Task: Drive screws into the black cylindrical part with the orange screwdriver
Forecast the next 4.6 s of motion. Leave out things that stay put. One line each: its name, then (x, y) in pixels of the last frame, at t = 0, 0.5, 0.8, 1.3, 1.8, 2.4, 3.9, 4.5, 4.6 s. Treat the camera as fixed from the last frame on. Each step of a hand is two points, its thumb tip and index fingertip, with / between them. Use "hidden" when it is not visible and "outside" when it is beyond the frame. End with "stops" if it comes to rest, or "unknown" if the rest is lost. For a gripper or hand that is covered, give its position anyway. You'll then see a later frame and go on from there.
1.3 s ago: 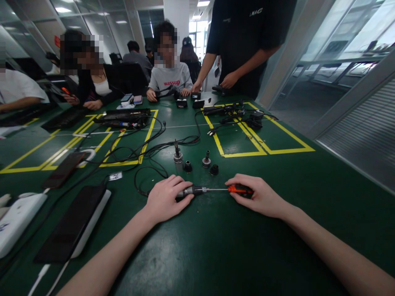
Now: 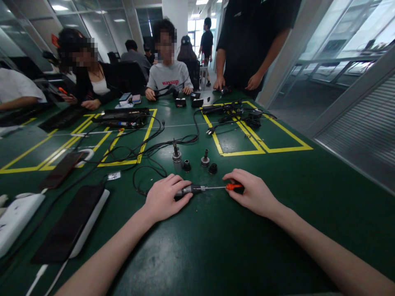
right hand: (231, 188)/(223, 183) (228, 188)/(227, 186) (227, 192)/(228, 190) (230, 189)/(228, 189) (231, 190)/(230, 188) (231, 192)/(225, 190) (230, 185)/(227, 182) stops

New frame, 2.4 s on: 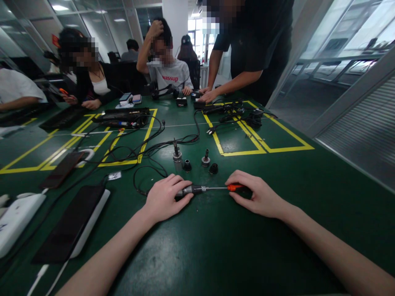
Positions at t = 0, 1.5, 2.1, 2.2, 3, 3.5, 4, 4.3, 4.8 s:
right hand: (231, 192)/(226, 190) (230, 185)/(228, 182) (231, 186)/(228, 182) (231, 186)/(228, 182) (231, 191)/(229, 188) (229, 189)/(223, 182) (228, 189)/(227, 187) (229, 193)/(228, 190) (230, 185)/(229, 181)

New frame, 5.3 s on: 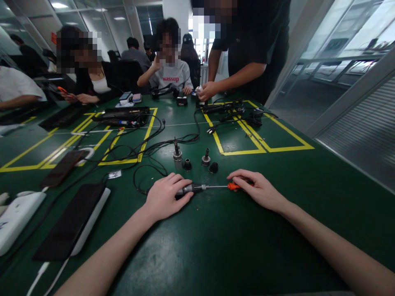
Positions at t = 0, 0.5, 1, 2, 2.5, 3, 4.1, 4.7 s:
right hand: (232, 177)/(226, 182) (230, 181)/(226, 180) (230, 184)/(227, 181) (230, 189)/(225, 184) (229, 190)/(224, 185) (230, 188)/(224, 188) (232, 189)/(228, 190) (233, 177)/(229, 183)

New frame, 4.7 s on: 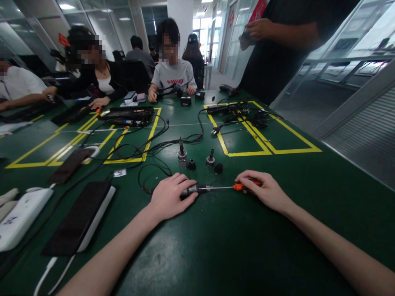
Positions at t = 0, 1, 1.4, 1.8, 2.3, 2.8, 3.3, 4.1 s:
right hand: (238, 178)/(234, 184) (238, 181)/(235, 180) (238, 182)/(235, 179) (238, 186)/(237, 179) (237, 189)/(235, 186) (236, 188)/(229, 187) (235, 186)/(230, 186) (237, 191)/(231, 189)

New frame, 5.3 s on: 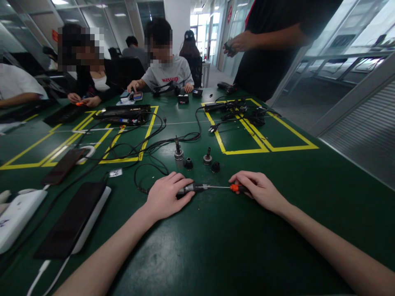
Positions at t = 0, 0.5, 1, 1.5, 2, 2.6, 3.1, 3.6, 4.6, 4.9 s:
orange and black screwdriver: (234, 187) (234, 187) (234, 187) (235, 186) (234, 186) (233, 182) stops
right hand: (234, 174)/(229, 186) (230, 180)/(228, 179) (237, 170)/(228, 176) (251, 161)/(233, 165) (234, 172)/(229, 165) (238, 167)/(230, 171) (237, 168)/(233, 176) (235, 172)/(233, 168) (235, 175)/(234, 175) (236, 171)/(234, 178)

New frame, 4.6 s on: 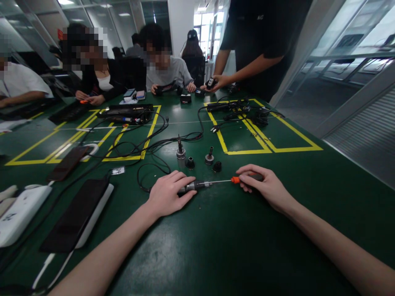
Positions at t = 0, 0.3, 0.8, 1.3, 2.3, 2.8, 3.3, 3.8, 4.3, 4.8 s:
right hand: (236, 175)/(235, 175) (238, 170)/(236, 178) (234, 178)/(235, 178) (236, 181)/(233, 175) (235, 174)/(231, 179) (235, 178)/(232, 176) (236, 184)/(232, 177) (237, 189)/(231, 183) (234, 179)/(229, 182) (234, 182)/(230, 180)

